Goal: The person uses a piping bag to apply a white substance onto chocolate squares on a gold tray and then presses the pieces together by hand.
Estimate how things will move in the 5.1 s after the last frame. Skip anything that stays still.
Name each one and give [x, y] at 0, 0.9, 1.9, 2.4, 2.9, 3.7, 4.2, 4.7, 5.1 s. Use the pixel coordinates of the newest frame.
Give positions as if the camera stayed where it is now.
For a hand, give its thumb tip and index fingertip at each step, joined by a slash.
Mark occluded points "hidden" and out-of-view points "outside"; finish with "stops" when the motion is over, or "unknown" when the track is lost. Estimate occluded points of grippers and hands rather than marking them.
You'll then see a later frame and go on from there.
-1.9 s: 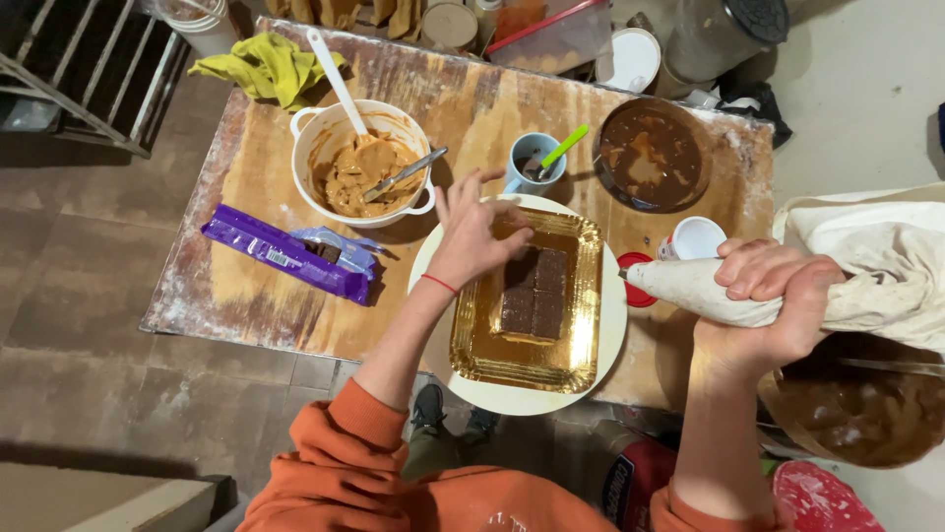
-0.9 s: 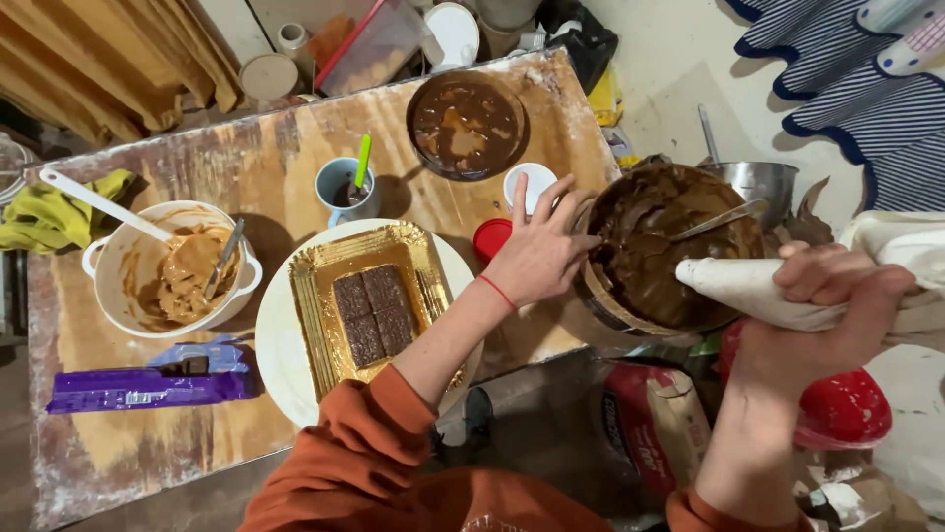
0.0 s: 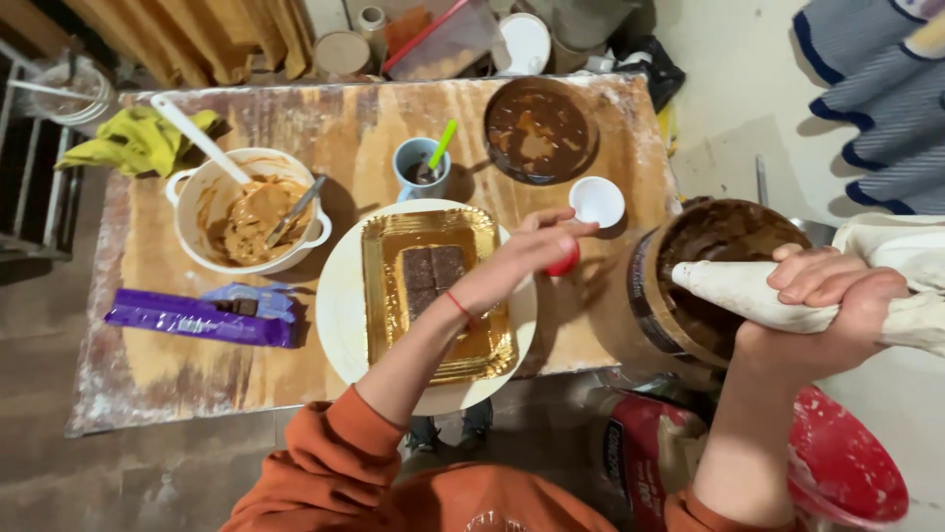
white cloth piping bag: [820, 307] [646, 205] [498, 158] [512, 153] [490, 133] [485, 135] [478, 134] [482, 134] [486, 134]
left hand: [568, 241]/[594, 227] [390, 297]/[387, 265] [342, 298]/[331, 259] [365, 303]/[341, 251] [388, 286]/[367, 232] [396, 273]/[387, 241] stops
right hand: [897, 286]/[818, 311] [625, 202]/[602, 245] [473, 164]/[474, 209] [501, 152]/[486, 195] [480, 133]/[474, 181] [470, 138]/[474, 189] [461, 140]/[468, 191] [466, 140]/[471, 192] [472, 140]/[476, 192]

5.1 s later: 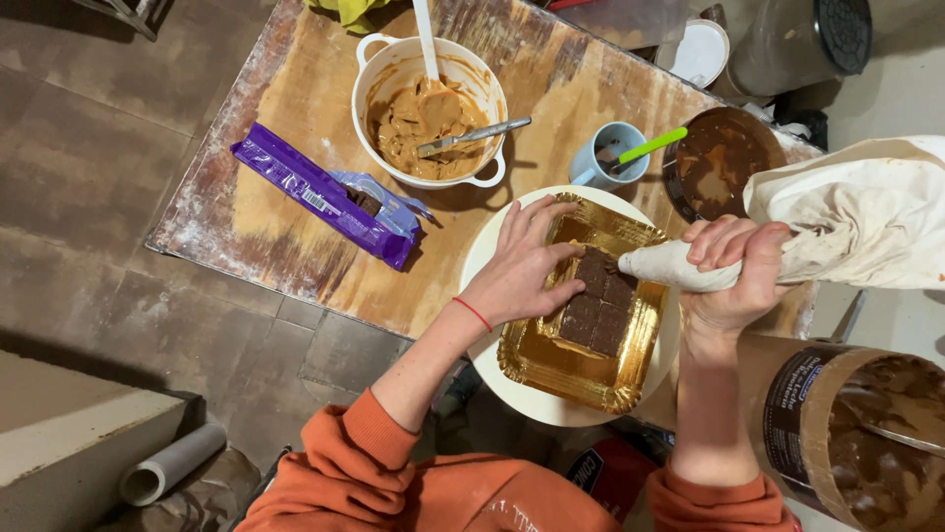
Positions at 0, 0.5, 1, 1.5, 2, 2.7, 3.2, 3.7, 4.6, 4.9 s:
white cloth piping bag: [806, 233] [814, 245] [827, 249] [844, 267] [845, 271] [870, 289] outside outside outside outside
left hand: [579, 292]/[578, 255] [621, 294]/[627, 261] [618, 284]/[620, 264] [614, 285]/[624, 264] [618, 283]/[628, 258] [610, 276]/[620, 257] [644, 285]/[649, 276] [861, 437]/[866, 424] [818, 435]/[836, 397] [726, 349]/[749, 296]
right hand: [789, 231]/[733, 272] [794, 243]/[736, 276] [811, 245]/[746, 283] [848, 262]/[769, 294] [843, 263]/[768, 300] [870, 282]/[792, 314] outside/[884, 410] outside outside outside

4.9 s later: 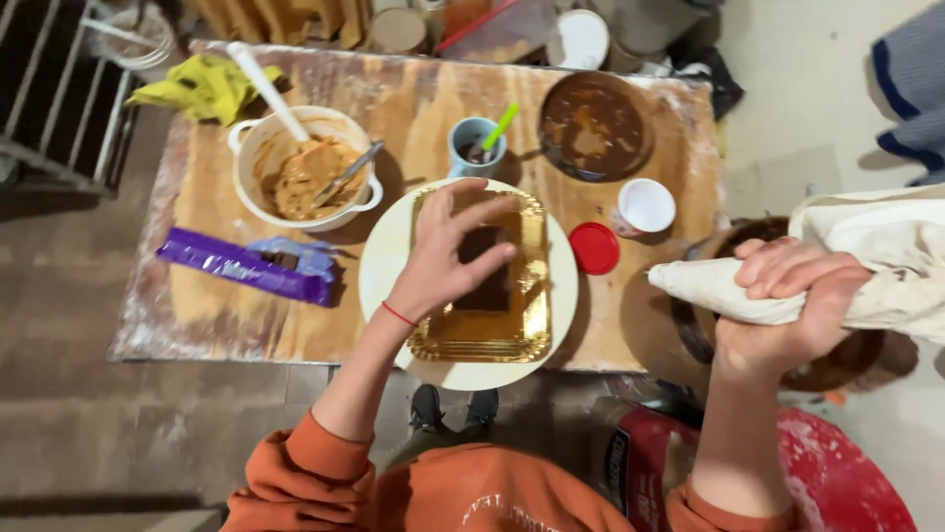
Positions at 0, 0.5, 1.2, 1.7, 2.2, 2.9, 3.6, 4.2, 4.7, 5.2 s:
white cloth piping bag: [864, 273] [620, 182] [637, 207] [665, 177] [649, 175] [646, 177] [647, 177] [652, 176] stops
left hand: [512, 253]/[511, 203] [513, 289]/[468, 153] [449, 253]/[426, 175] [368, 241]/[375, 216] [395, 256]/[400, 232] [409, 254]/[410, 226] [420, 256]/[423, 230] [422, 256]/[427, 240] stops
right hand: [869, 281]/[786, 301] [590, 212]/[560, 238] [575, 188]/[562, 222] [652, 116]/[605, 169] [605, 123]/[580, 179] [601, 123]/[579, 179] stops

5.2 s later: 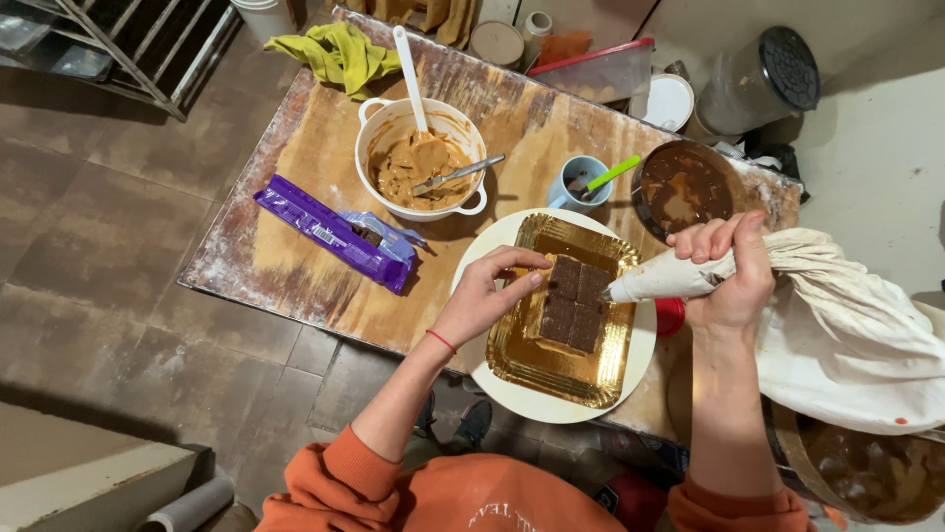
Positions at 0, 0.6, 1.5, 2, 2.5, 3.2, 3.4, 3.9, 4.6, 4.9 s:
white cloth piping bag: [812, 273] [807, 276] [814, 288] [812, 293] [807, 294] [818, 299] [817, 298] [823, 298] [831, 299] [831, 299]
left hand: [540, 280]/[545, 266] [549, 282]/[564, 243] [537, 291]/[575, 230] [540, 291]/[576, 231] [557, 294]/[599, 237] [557, 294]/[602, 239] [556, 293]/[602, 239] [568, 274]/[576, 214] [458, 190]/[535, 188] [487, 213]/[503, 199]
right hand: [767, 214]/[723, 257] [762, 216]/[723, 257] [774, 228]/[729, 266] [773, 230]/[730, 262] [761, 228]/[724, 259] [779, 233]/[735, 262] [779, 233]/[735, 262] [782, 232]/[738, 262] [789, 235]/[745, 264] [790, 234]/[746, 263]

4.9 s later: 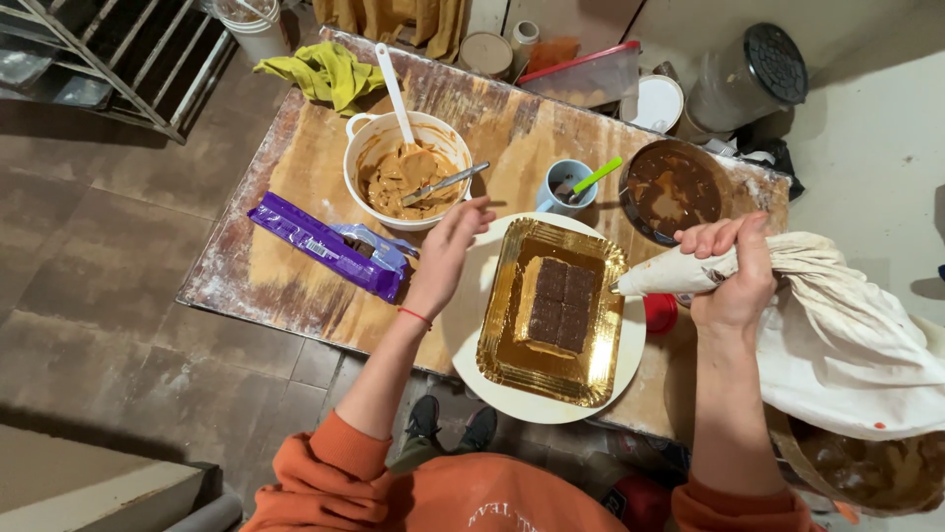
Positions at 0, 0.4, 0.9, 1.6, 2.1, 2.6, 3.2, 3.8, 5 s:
white cloth piping bag: [812, 279] [758, 287] [725, 292] [775, 295] [789, 295] [801, 303] [813, 308] [809, 305] [828, 322]
left hand: [468, 215]/[486, 201] [488, 275]/[490, 259] [512, 316]/[517, 299] [549, 328]/[560, 314] [549, 335]/[561, 321] [549, 317]/[559, 300] [546, 305]/[561, 288] [527, 291]/[542, 275] [553, 285]/[551, 275]
right hand: [767, 216]/[727, 248] [725, 230]/[686, 261] [701, 237]/[670, 270] [733, 242]/[693, 273] [744, 244]/[700, 273] [752, 249]/[706, 277] [758, 250]/[710, 279] [756, 248]/[708, 278] [781, 251]/[727, 279]

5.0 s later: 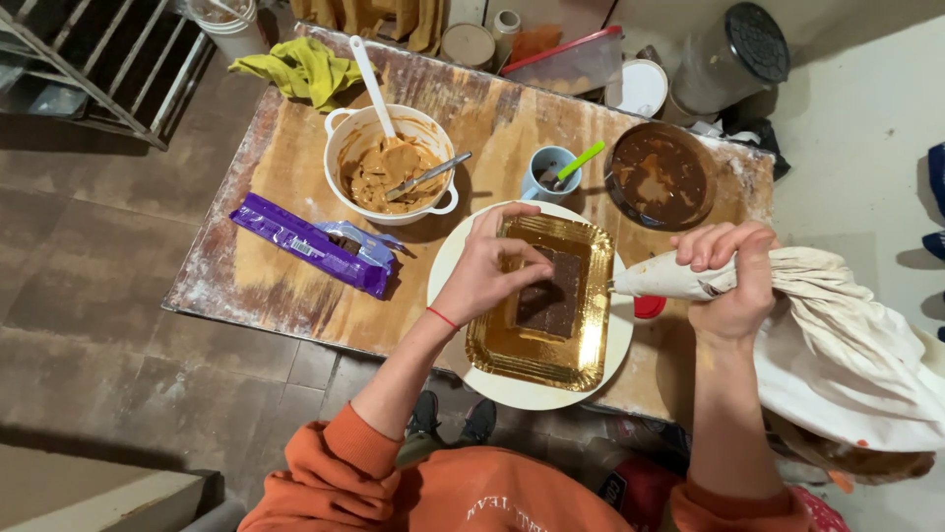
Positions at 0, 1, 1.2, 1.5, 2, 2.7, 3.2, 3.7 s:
white cloth piping bag: [809, 291] outside [876, 93] [781, 146] [767, 162] stops
left hand: [548, 276]/[545, 267] [557, 175]/[573, 158] [592, 166]/[601, 148] [607, 160]/[612, 147] [601, 191]/[602, 167] [605, 301]/[593, 210] [597, 303]/[580, 214] [598, 302]/[573, 205]
right hand: [773, 234]/[721, 265] [853, 77]/[838, 121] [791, 128]/[800, 154] [726, 184]/[738, 213] [731, 201]/[753, 222] [639, 284]/[681, 242] [600, 294]/[641, 247] [603, 287]/[642, 238]

